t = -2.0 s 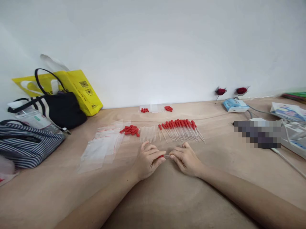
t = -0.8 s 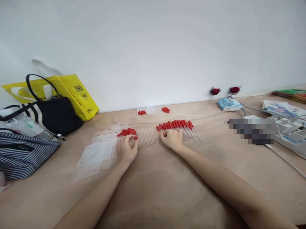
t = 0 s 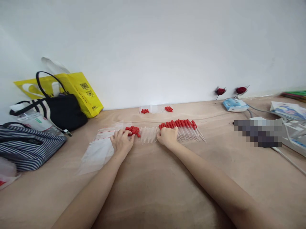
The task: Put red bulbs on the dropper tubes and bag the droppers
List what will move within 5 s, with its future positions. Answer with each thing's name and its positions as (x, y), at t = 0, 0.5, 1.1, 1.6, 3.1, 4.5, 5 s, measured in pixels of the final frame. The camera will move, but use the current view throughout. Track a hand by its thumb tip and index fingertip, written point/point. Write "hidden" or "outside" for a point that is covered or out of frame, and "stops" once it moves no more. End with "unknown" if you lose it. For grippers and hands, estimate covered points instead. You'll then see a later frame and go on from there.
red rubber bulb: (130, 134) (131, 133) (158, 153) (161, 152) (161, 159) (167, 128) hidden
clear dropper tube: (157, 134) (161, 135) (175, 152) (173, 151) (171, 158) (170, 135) hidden
left hand: (133, 134)/(131, 134) (133, 132)/(132, 132) (156, 156)/(157, 150) (162, 153)/(163, 153) (165, 160)/(166, 162) (135, 138)/(134, 134) (134, 134)/(133, 134)
right hand: (160, 133)/(162, 136) (165, 135)/(166, 138) (181, 153)/(180, 150) (178, 152)/(178, 154) (175, 158)/(173, 160) (169, 133)/(169, 133) (160, 133)/(162, 135)

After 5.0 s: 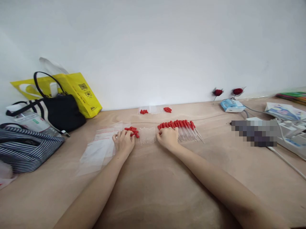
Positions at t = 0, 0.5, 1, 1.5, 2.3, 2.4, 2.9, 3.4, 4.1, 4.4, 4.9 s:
red rubber bulb: (132, 134) (145, 140) (151, 147) (158, 150) (161, 156) (161, 157) (161, 157) (162, 155) (160, 156) (158, 154) (157, 142)
clear dropper tube: (154, 135) (153, 135) (180, 139) (170, 150) (170, 156) (171, 156) (170, 156) (169, 155) (169, 156) (169, 155) (166, 148)
left hand: (133, 135)/(132, 135) (141, 142)/(142, 143) (151, 147)/(152, 148) (159, 151)/(160, 151) (163, 156)/(164, 159) (163, 156)/(164, 159) (162, 157)/(165, 158) (163, 156)/(165, 155) (162, 156)/(165, 156) (162, 156)/(163, 153) (156, 151)/(153, 140)
right hand: (159, 133)/(161, 136) (155, 133)/(156, 134) (181, 143)/(176, 140) (176, 152)/(174, 154) (177, 155)/(173, 158) (177, 155)/(173, 158) (177, 156)/(172, 159) (173, 155)/(170, 158) (173, 156)/(170, 158) (173, 155)/(170, 157) (170, 153)/(166, 150)

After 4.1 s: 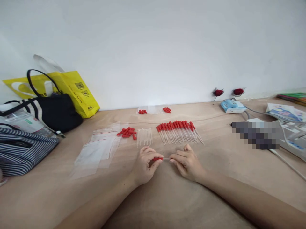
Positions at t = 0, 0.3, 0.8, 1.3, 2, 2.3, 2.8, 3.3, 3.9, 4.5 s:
red rubber bulb: (158, 159) (156, 157) (155, 144) (164, 129) (160, 130) hidden hidden hidden hidden hidden
clear dropper tube: (168, 159) (167, 158) (165, 151) (167, 136) (163, 137) hidden hidden hidden hidden hidden
red rubber bulb: hidden hidden hidden hidden (134, 138) (131, 137) (149, 150) (151, 156) (155, 155) (156, 160)
clear dropper tube: hidden hidden hidden hidden hidden (151, 137) (158, 129) (171, 149) (167, 155) (166, 161)
left hand: (161, 160)/(164, 159) (160, 160)/(162, 156) (154, 154)/(151, 142) (139, 143)/(132, 133) (135, 139)/(135, 136) (133, 138)/(134, 138) (144, 151)/(148, 153) (154, 159)/(155, 153) (157, 156)/(160, 153) (159, 160)/(161, 162)
right hand: (172, 160)/(169, 161) (172, 158)/(168, 160) (168, 155)/(164, 152) (165, 135)/(165, 135) (159, 135)/(162, 137) (153, 135)/(155, 137) (161, 133)/(163, 134) (180, 153)/(173, 149) (172, 158)/(169, 159) (172, 163)/(168, 164)

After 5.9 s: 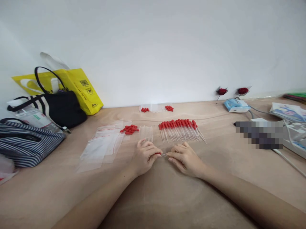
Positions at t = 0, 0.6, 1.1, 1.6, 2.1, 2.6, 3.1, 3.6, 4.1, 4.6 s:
red rubber bulb: (158, 154) (158, 127) stops
clear dropper tube: (166, 155) (158, 135) stops
red rubber bulb: hidden hidden hidden (133, 131) (158, 152) (158, 151) (158, 151) (159, 157) (160, 159) (160, 156)
clear dropper tube: hidden hidden (152, 134) (151, 133) (172, 138) (173, 151) (170, 153) (168, 156) (169, 158) (168, 155)
left hand: (160, 154)/(162, 155) (130, 137)/(130, 133) (134, 130)/(135, 127) (135, 130)/(136, 130) (157, 152)/(160, 151) (159, 152)/(160, 153) (160, 152)/(161, 152) (162, 156)/(163, 158) (164, 159)/(165, 161) (162, 155)/(166, 156)
right hand: (170, 159)/(166, 158) (158, 135)/(157, 134) (155, 132)/(156, 134) (150, 133)/(153, 135) (177, 141)/(173, 139) (178, 153)/(173, 154) (174, 156)/(170, 157) (176, 155)/(171, 158) (172, 158)/(171, 161) (171, 159)/(169, 158)

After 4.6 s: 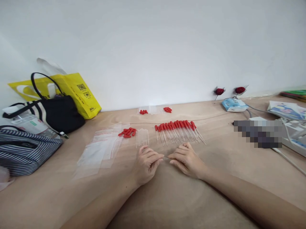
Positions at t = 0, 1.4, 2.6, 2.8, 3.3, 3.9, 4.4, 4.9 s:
red rubber bulb: (159, 159) (160, 135) hidden hidden hidden hidden hidden hidden
clear dropper tube: (167, 158) (157, 149) hidden hidden hidden hidden hidden hidden
clear dropper tube: hidden hidden (149, 137) (151, 136) (185, 144) (182, 145) (179, 145) (178, 146)
clear zip bag with loose red bulbs on it: (128, 133) (128, 133) (128, 133) (130, 133) (133, 137) stops
left hand: (161, 159)/(165, 159) (140, 145)/(139, 146) (127, 129)/(127, 126) (132, 128)/(133, 126) (136, 135)/(136, 132) (130, 147)/(129, 144) (140, 148)/(135, 151) (135, 145)/(131, 143)
right hand: (171, 162)/(168, 161) (158, 141)/(161, 144) (152, 137)/(153, 138) (153, 136)/(155, 138) (183, 144)/(187, 148) (183, 148)/(185, 151) (182, 149)/(179, 147) (182, 150)/(177, 149)

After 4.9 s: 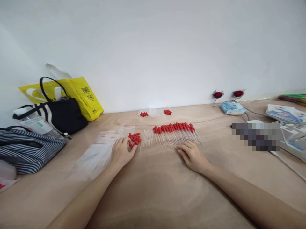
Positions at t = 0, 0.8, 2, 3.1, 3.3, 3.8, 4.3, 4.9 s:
red rubber bulb: hidden (131, 148) (156, 155) (158, 156) (160, 158) (160, 159) (159, 149) (163, 130)
clear dropper tube: (177, 148) (176, 148) (174, 151) (167, 157) (168, 158) (169, 159) (168, 152) (167, 137)
left hand: (135, 146)/(132, 144) (136, 146)/(135, 145) (158, 156)/(159, 154) (161, 157)/(162, 158) (162, 159)/(164, 162) (164, 160)/(165, 161) (158, 157)/(156, 147) (154, 156)/(153, 158)
right hand: (180, 151)/(175, 150) (180, 152)/(175, 150) (179, 153)/(176, 152) (171, 160)/(167, 160) (173, 158)/(168, 160) (171, 158)/(168, 161) (173, 154)/(171, 155) (164, 135)/(165, 137)

